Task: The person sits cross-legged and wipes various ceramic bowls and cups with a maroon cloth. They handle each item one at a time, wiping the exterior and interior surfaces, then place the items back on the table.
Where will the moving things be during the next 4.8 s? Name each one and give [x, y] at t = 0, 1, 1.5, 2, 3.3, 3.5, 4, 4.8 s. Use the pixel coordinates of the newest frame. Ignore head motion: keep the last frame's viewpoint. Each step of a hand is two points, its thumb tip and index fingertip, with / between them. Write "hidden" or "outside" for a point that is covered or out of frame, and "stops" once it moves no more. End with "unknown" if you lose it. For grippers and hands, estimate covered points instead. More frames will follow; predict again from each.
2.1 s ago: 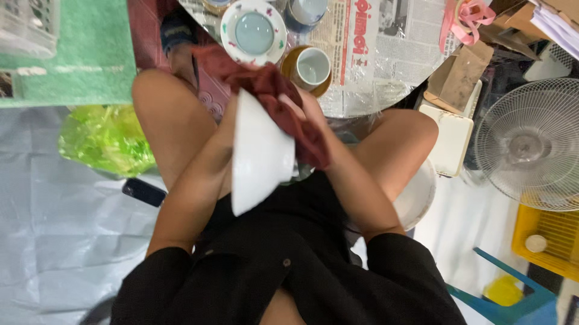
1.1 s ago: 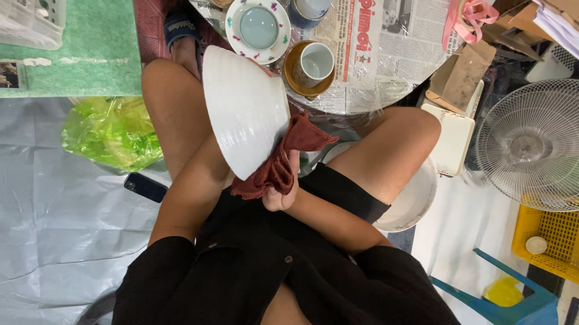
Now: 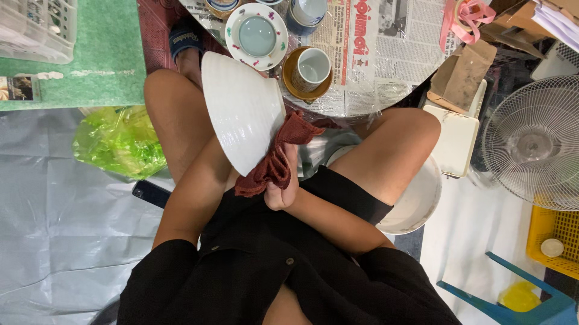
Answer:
large white ceramic bowl: [242, 110] [243, 111] [243, 110] [258, 120] [294, 121] [327, 128] [307, 131] [302, 153]
maroon cloth: [276, 158] [277, 158] [277, 157] [286, 148] [349, 170] [355, 167] [356, 130] [308, 148]
left hand: [279, 95]/[275, 79] [278, 93]/[275, 80] [278, 93]/[277, 81] [270, 95]/[269, 84] [275, 101]/[273, 93] [295, 150]/[286, 113] [284, 144]/[284, 118] [284, 155]/[286, 124]
right hand: [270, 178]/[287, 141] [272, 176]/[288, 142] [274, 176]/[292, 141] [291, 175]/[284, 134] [332, 173]/[340, 155] [353, 148]/[355, 141] [349, 139]/[368, 121] [297, 165]/[298, 148]

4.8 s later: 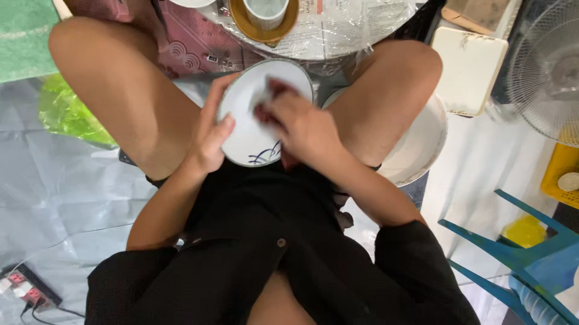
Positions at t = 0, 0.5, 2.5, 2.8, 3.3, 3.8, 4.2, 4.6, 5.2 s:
large white ceramic bowl: [262, 113] [263, 115] hidden hidden hidden hidden hidden hidden outside
maroon cloth: [275, 104] [287, 101] hidden [454, 101] [451, 187] [483, 174] [451, 97] outside [249, 44]
white cup with black characters: [266, 9] [266, 9] [275, 4] [360, 56] [422, 105] [482, 120] [323, 34] outside [200, 37]
left hand: [235, 119]/[242, 76] [210, 108]/[228, 76] [281, 31]/outside [361, 72]/[386, 18] [433, 124]/[446, 118] [475, 135]/[493, 100] [317, 25]/outside outside [194, 34]/[193, 5]
right hand: [265, 126]/[262, 106] [291, 138]/[282, 121] unknown

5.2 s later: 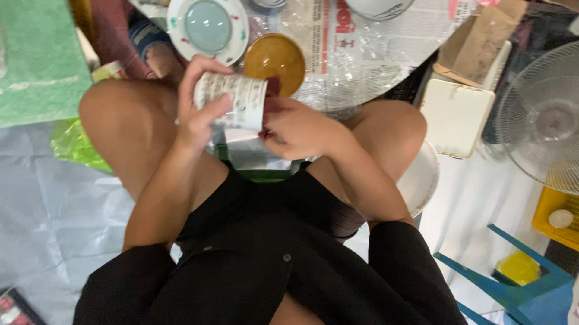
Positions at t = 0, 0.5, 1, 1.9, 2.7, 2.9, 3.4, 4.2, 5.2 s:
maroon cloth: [271, 101] [273, 135] [286, 98] [388, 58] [280, 106] [264, 105] [330, 118] [245, 125] [335, 63]
white cup with black characters: [232, 101] [234, 113] [246, 106] [229, 85] [247, 126] [215, 105] [248, 98] [242, 89] [296, 70]
left hand: [227, 100]/[226, 74] [234, 125]/[227, 87] [242, 97]/[247, 85] [184, 82]/[236, 63] [268, 172]/[282, 103] [255, 160]/[268, 87] [260, 132]/[229, 68] [278, 135]/[247, 73] [326, 124]/[289, 31]
right hand: [267, 141]/[259, 126] [271, 164]/[242, 124] [265, 145]/[260, 130] [421, 71]/[414, 31] [298, 144]/[322, 71] [271, 157]/[284, 92] [301, 144]/[299, 77] [252, 163]/[269, 72] [299, 135]/[320, 40]

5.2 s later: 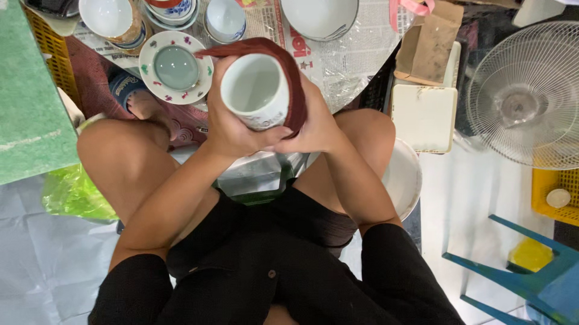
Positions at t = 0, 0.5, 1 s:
maroon cloth: [291, 81] [294, 125] [237, 79]
white cup with black characters: [256, 90] [263, 128] hidden
left hand: [288, 133]/[244, 59] [276, 148]/[269, 97] [236, 74]/[232, 48]
right hand: [270, 147]/[276, 64] [281, 168]/[256, 111] [247, 118]/[257, 76]

